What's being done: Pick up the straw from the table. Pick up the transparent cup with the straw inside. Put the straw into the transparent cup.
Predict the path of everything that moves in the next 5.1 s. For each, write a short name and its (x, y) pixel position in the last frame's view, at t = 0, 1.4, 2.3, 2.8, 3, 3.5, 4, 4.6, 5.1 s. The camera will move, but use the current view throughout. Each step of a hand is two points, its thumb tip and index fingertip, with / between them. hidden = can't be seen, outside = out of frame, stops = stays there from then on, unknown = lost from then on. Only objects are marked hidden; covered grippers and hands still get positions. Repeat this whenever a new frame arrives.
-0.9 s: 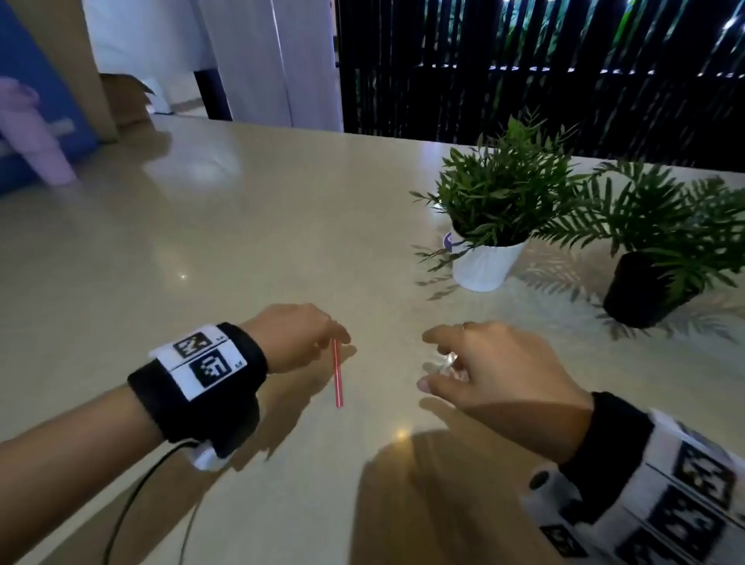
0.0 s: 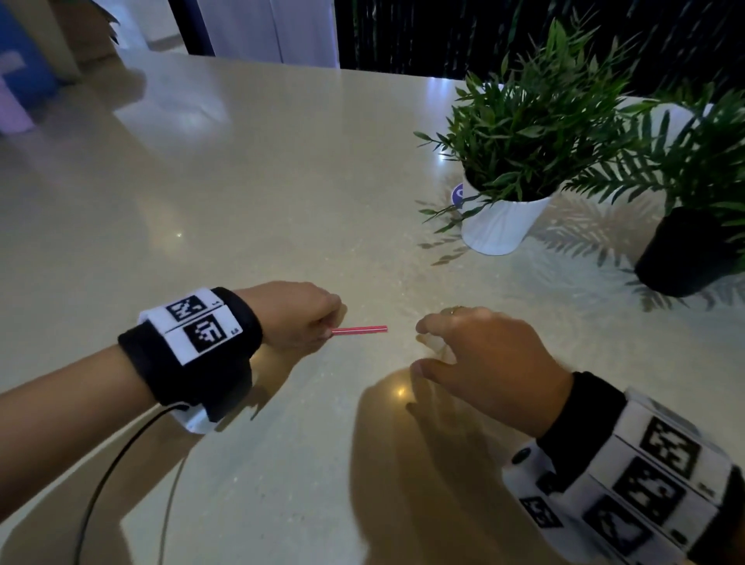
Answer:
red straw with white stripe: (343, 331) (740, 249) outside outside outside outside hidden hidden outside
left hand: (332, 328)/(325, 328) outside outside outside outside outside outside outside outside
right hand: (401, 355)/(405, 319) (727, 292)/(706, 298) outside outside outside outside outside unknown

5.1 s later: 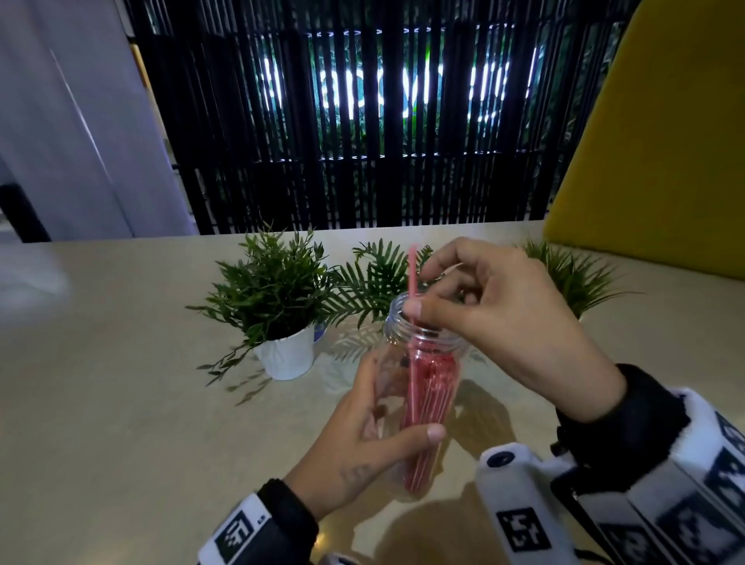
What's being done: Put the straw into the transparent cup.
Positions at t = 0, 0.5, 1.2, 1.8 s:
transparent cup with red straws: (418, 396) (395, 392) (390, 399) (345, 342)
left hand: (444, 429)/(415, 327) (424, 423)/(389, 328) (388, 416)/(387, 353) (340, 349)/(332, 319)
right hand: (396, 296)/(417, 280) (452, 320)/(457, 279) (399, 444)/(414, 372) (350, 362)/(355, 327)

